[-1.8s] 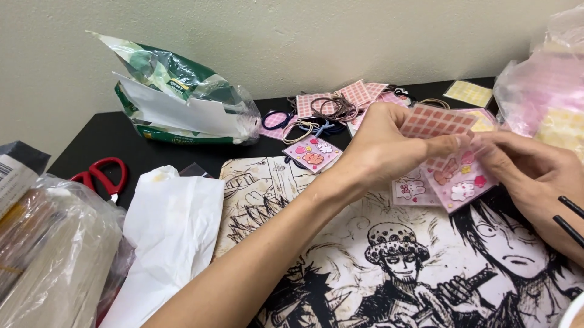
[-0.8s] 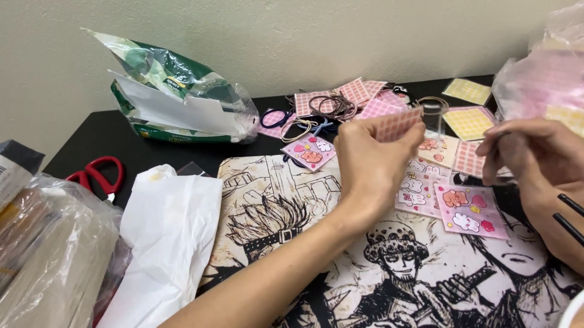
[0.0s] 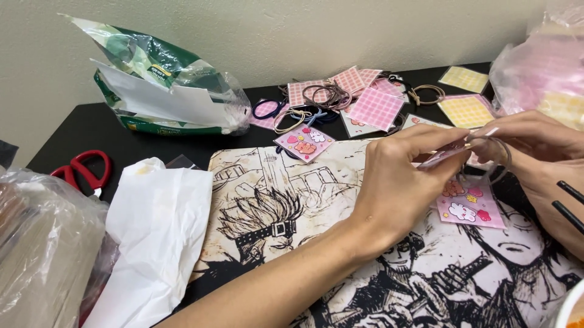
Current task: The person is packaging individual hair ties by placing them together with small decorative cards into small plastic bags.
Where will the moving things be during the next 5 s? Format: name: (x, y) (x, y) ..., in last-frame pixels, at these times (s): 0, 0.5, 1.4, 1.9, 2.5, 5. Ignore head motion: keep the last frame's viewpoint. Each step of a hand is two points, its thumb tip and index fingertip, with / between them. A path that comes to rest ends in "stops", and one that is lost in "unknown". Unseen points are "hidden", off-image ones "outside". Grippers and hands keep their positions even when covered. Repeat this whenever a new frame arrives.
red gingham card packet: (444, 153) (430, 141) (467, 135) (477, 135) (486, 135) (438, 140)
brown hair ties: (488, 157) (471, 146) (479, 163) hidden hidden hidden
left hand: (471, 157)/(472, 129) (457, 141)/(455, 123) (456, 142)/(449, 125) (469, 144)/(465, 123) (460, 137)/(454, 125) outside
right hand: (477, 148)/(482, 135) (496, 122)/(472, 135) (490, 126)/(469, 125) (478, 147)/(462, 167) (485, 142)/(455, 143) (478, 138)/(473, 113)

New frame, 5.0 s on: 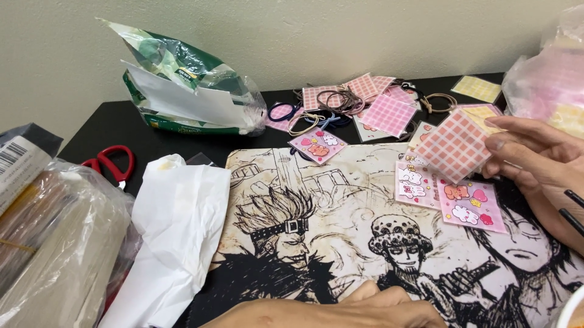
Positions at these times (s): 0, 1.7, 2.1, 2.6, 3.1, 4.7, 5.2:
red gingham card packet: (454, 146) (452, 149) (455, 175) (451, 184) (450, 179) outside outside
pink bear and bunny card packet: (471, 204) (471, 204) (471, 204) (471, 204) (471, 204) (426, 188) (435, 174)
left hand: outside outside (464, 187)/(449, 142) (456, 171)/(458, 172) (459, 175)/(460, 169) (422, 183)/(409, 182) (412, 206)/(452, 166)
right hand: (494, 145)/(489, 121) (488, 147)/(484, 125) (488, 163)/(477, 146) (480, 171)/(468, 164) (485, 155)/(451, 160) outside outside

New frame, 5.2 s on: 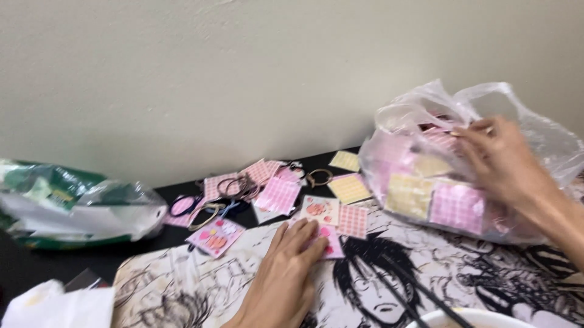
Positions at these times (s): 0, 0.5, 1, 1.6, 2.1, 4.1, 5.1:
pink bear and bunny card packet: (324, 241) (327, 246) (325, 271) (329, 283) (329, 283) outside hidden
yellow gingham bear card packet: (320, 210) (320, 210) (319, 219) (301, 232) (301, 234) (306, 239) (307, 241)
white bunnies card packet: hidden hidden (276, 239) (279, 271) stops
red gingham card packet: (352, 221) (349, 226) (307, 246) (301, 232) (299, 240) (239, 283) (239, 283)
left hand: (304, 279)/(328, 236) (310, 259)/(311, 235) (304, 291)/(306, 254) outside outside outside unknown
right hand: (457, 157)/(454, 134) (373, 252)/(353, 224) (332, 245)/(326, 228) (335, 276)/(311, 243) (335, 280)/(310, 250) stops

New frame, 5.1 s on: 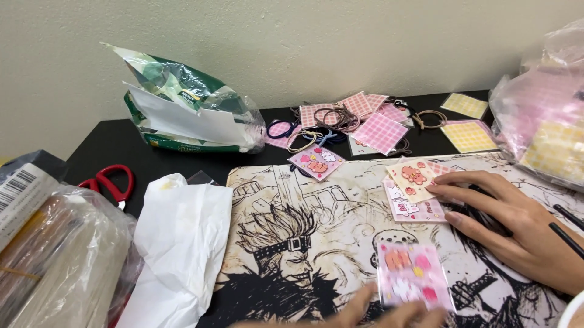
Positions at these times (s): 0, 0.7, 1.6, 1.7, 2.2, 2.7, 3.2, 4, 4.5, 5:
pink bear and bunny card packet: hidden (412, 217) (415, 200) stops
yellow gingham bear card packet: (415, 179) (409, 182) (422, 187) (428, 192) (433, 194) (456, 166) (427, 159) (449, 174) (453, 174) (423, 171)
white bunnies card packet: (411, 202) hidden (399, 172) (404, 169) (407, 161) stops
right hand: (455, 219)/(429, 190) (431, 212)/(414, 184) (438, 191)/(429, 169) (444, 186)/(435, 169) (451, 196)/(445, 163) (480, 169)/(475, 158) (446, 191)/(441, 161) (464, 176)/(461, 168) (471, 168)/(465, 157) (464, 169)/(456, 165)

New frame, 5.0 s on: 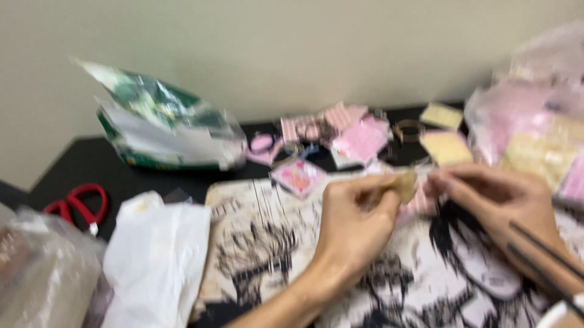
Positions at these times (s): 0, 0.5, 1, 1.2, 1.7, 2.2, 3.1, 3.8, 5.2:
yellow gingham bear card packet: (400, 185) (275, 82) (287, 166) (285, 158) (417, 178) (383, 161) (383, 186) (402, 194) (405, 195)
cream hair ties: (287, 155) (287, 155) (338, 169) (364, 176) (454, 200) (449, 166) (430, 208) (451, 205) (450, 209)
left hand: (403, 188)/(412, 170) (313, 82)/(305, 94) (281, 173)/(288, 180) (287, 168)/(292, 176) (436, 191)/(438, 177) (412, 175)/(414, 162) (406, 193)/(410, 178) (425, 202)/(435, 192) (427, 204)/(428, 179)
right hand: (441, 181)/(433, 177) (439, 179)/(420, 182) (437, 184)/(419, 185) (440, 178)/(421, 178) (441, 199)/(432, 153) (448, 179)/(437, 175) (426, 201)/(417, 176) (433, 198)/(435, 183) (445, 195)/(430, 193)

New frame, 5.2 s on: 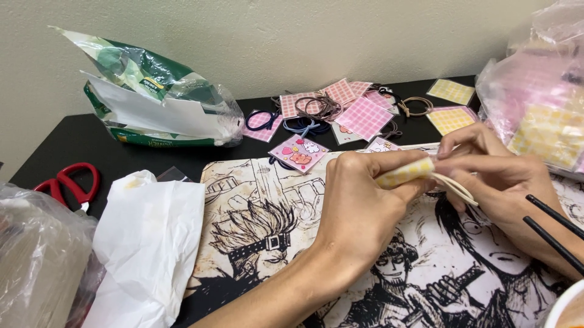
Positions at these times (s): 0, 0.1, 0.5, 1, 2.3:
yellow gingham bear card packet: (405, 172) (408, 175) (423, 177) (441, 158) (418, 170)
left hand: (429, 180)/(430, 153) (433, 181)/(429, 151) (438, 192)/(448, 155) (432, 161)/(426, 147) (426, 168)/(422, 160)
right hand: (448, 172)/(432, 170) (462, 155)/(431, 175) (451, 183)/(425, 180) (455, 153)/(442, 185) (456, 155)/(449, 141)

